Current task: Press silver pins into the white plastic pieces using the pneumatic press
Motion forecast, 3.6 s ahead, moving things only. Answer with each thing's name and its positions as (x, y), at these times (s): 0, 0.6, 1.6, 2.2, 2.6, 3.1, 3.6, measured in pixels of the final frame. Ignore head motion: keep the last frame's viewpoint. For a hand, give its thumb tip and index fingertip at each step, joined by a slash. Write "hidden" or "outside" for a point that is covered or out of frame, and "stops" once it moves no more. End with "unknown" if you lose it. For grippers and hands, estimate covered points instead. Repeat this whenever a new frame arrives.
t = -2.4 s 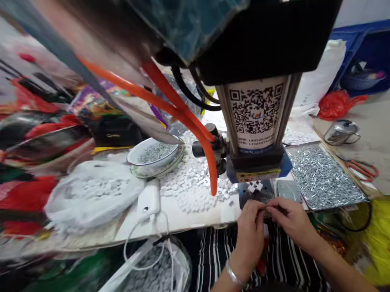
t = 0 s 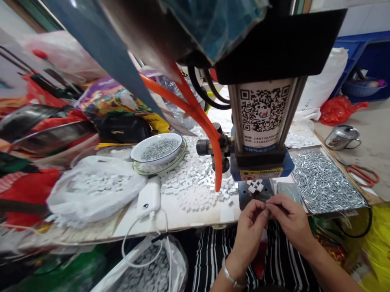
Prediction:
small white plastic piece: hidden hidden (254, 208) (264, 201) (258, 188) hidden hidden
left hand: (270, 209)/(267, 213) (230, 207)/(233, 204) (261, 211)/(255, 210) (251, 197)/(250, 194) (256, 187)/(253, 179) (256, 188)/(253, 179) (259, 186)/(257, 181)
right hand: (268, 204)/(266, 207) (274, 213)/(273, 212) (267, 214)/(253, 210) (268, 204)/(263, 198) (261, 182)/(256, 181) (258, 185)/(248, 185) (273, 191)/(263, 182)

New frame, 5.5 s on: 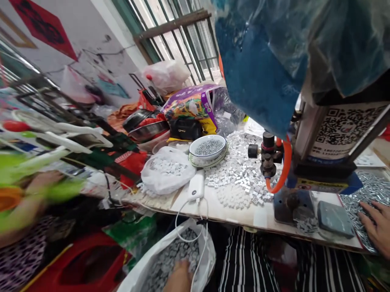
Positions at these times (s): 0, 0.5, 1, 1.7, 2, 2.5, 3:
left hand: (196, 275)/(197, 266) (253, 251)/(260, 248) (250, 206)/(252, 206) (293, 191)/(294, 192) (288, 197)/(289, 192) (297, 221)/(304, 221) (301, 226)/(307, 226)

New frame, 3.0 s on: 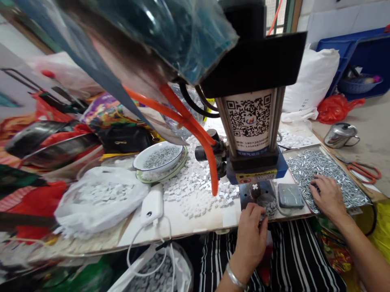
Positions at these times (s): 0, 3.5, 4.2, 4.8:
left hand: (263, 218)/(268, 217) (234, 215)/(239, 211) (264, 214)/(263, 214) (267, 216)/(264, 217)
right hand: (311, 185)/(311, 184) (309, 190)/(310, 191) (313, 181)/(315, 186) (286, 201)/(287, 210)

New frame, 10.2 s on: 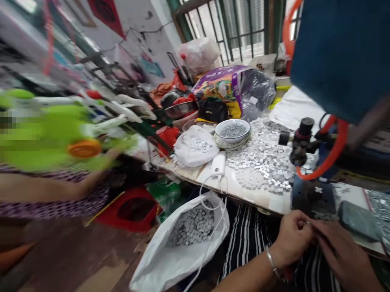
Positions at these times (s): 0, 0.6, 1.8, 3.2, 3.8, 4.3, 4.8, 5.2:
white cross-shaped plastic piece: (318, 190) hidden hidden hidden (311, 180) (311, 185) (316, 184) (316, 184)
small white plastic piece: hidden (324, 182) (313, 178) hidden hidden hidden hidden hidden
left hand: (319, 227)/(314, 228) (317, 186)/(316, 181) (322, 184)/(317, 183) (319, 179)/(315, 181) (308, 182)/(307, 181) (309, 190)/(307, 191) (309, 197)/(310, 198) (314, 210)/(320, 210)
right hand: (319, 239)/(310, 224) (331, 188)/(325, 184) (327, 190)/(315, 182) (381, 212)/(380, 205) (380, 212)/(379, 205) (381, 212)/(380, 205) (384, 213)/(383, 205) (388, 214)/(386, 210)

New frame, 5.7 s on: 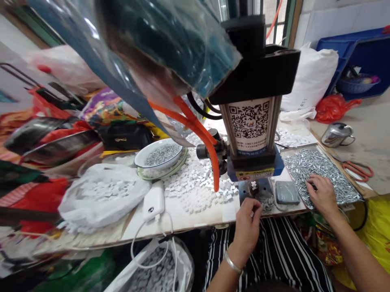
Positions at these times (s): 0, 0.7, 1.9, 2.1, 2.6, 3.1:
left hand: (260, 209)/(263, 210) (260, 208)/(262, 206) (266, 213)/(261, 208) (266, 217)/(261, 210) (261, 224)/(255, 213) (249, 218)/(251, 214)
right hand: (307, 183)/(306, 183) (309, 182)/(307, 183) (268, 205)/(265, 210) (269, 208)/(265, 213) (263, 221)/(257, 224) (267, 232)/(264, 237)

